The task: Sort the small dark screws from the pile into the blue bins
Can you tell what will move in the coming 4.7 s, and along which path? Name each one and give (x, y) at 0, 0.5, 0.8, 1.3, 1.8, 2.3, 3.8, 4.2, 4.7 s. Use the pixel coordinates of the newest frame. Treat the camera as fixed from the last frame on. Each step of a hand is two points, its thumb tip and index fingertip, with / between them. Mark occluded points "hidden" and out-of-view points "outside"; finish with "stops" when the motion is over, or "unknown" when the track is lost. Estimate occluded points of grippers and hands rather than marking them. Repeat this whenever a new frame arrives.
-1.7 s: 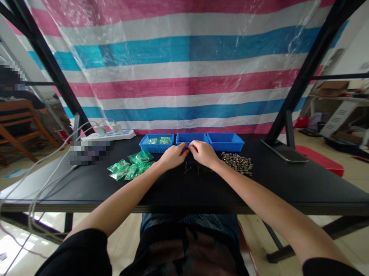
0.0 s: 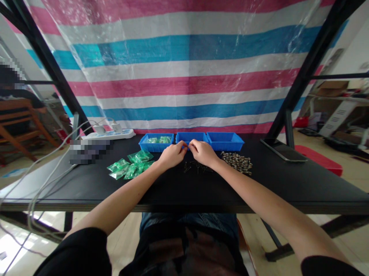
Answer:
small dark screw: (188, 146) (187, 146) (188, 147) (188, 147) (187, 147) (188, 148) (196, 138) (206, 135) (198, 140)
left hand: (186, 148)/(187, 148) (185, 147)/(186, 150) (185, 148)/(186, 150) (186, 148)/(185, 151) (185, 148)/(184, 153) (186, 149)/(185, 153) (188, 152)/(188, 154) (191, 161)/(190, 159) (190, 162)/(191, 161)
right hand: (190, 145)/(189, 148) (190, 147)/(188, 146) (190, 147)/(189, 150) (189, 146)/(190, 150) (189, 146)/(193, 149) (190, 147)/(189, 148) (198, 137)/(197, 140) (207, 135)/(208, 137) (198, 141)/(198, 140)

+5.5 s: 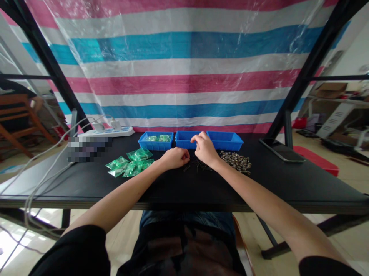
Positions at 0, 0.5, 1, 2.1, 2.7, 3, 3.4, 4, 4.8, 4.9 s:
left hand: (187, 159)/(188, 159) (186, 159)/(187, 158) (185, 150)/(185, 151) (185, 151)/(185, 154) (185, 150)/(185, 153) (184, 147)/(184, 151) (178, 150)/(182, 150) (178, 147)/(179, 149) (178, 151)/(179, 152) (176, 147)/(177, 150)
right hand: (200, 146)/(191, 143) (196, 150)/(188, 150) (190, 151)/(189, 153) stops

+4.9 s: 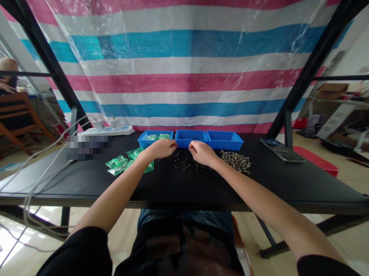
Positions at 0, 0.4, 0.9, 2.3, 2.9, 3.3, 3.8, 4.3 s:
left hand: (176, 146)/(177, 149) (175, 153)/(171, 155) (182, 151)/(179, 149) (170, 154)/(174, 150) (162, 156)/(167, 152) (173, 156)/(177, 155) (177, 153)/(181, 152) (177, 151)/(179, 152)

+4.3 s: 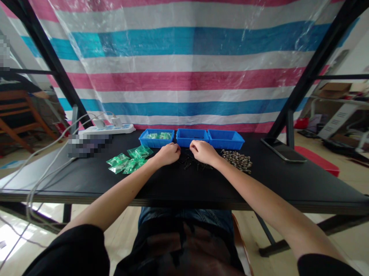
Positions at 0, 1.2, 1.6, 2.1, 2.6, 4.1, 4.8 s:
left hand: (178, 149)/(180, 151) (189, 151)/(190, 152) (187, 151)/(189, 149) (190, 150)/(191, 149) (185, 141)/(186, 143) (184, 146)/(185, 148) (184, 147)/(185, 148)

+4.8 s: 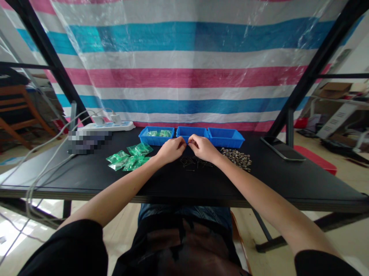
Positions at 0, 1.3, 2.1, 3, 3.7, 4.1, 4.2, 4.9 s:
small dark screw: (187, 143) (189, 142) (188, 141) (189, 142) (188, 140) (207, 129) (208, 130) (206, 133)
left hand: (184, 144)/(185, 146) (188, 146)/(187, 147) (186, 141)/(187, 145) (186, 143)/(187, 148) (186, 142)/(187, 147) (194, 159)/(193, 157) (195, 167)/(194, 164) (194, 165)/(193, 166)
right hand: (190, 144)/(189, 144) (193, 141)/(187, 141) (191, 137)/(191, 144) (190, 139)/(191, 145) (191, 142)/(189, 142) (206, 129)/(205, 130) (208, 129)/(207, 131) (207, 133)/(205, 134)

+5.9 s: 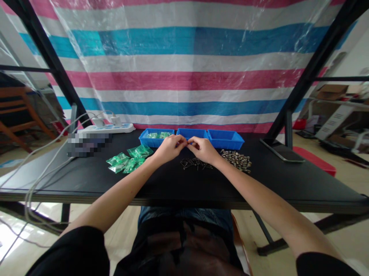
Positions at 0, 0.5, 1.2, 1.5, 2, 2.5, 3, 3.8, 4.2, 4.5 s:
right hand: (187, 146)/(187, 146) (192, 139)/(193, 142) (190, 144)/(189, 142) stops

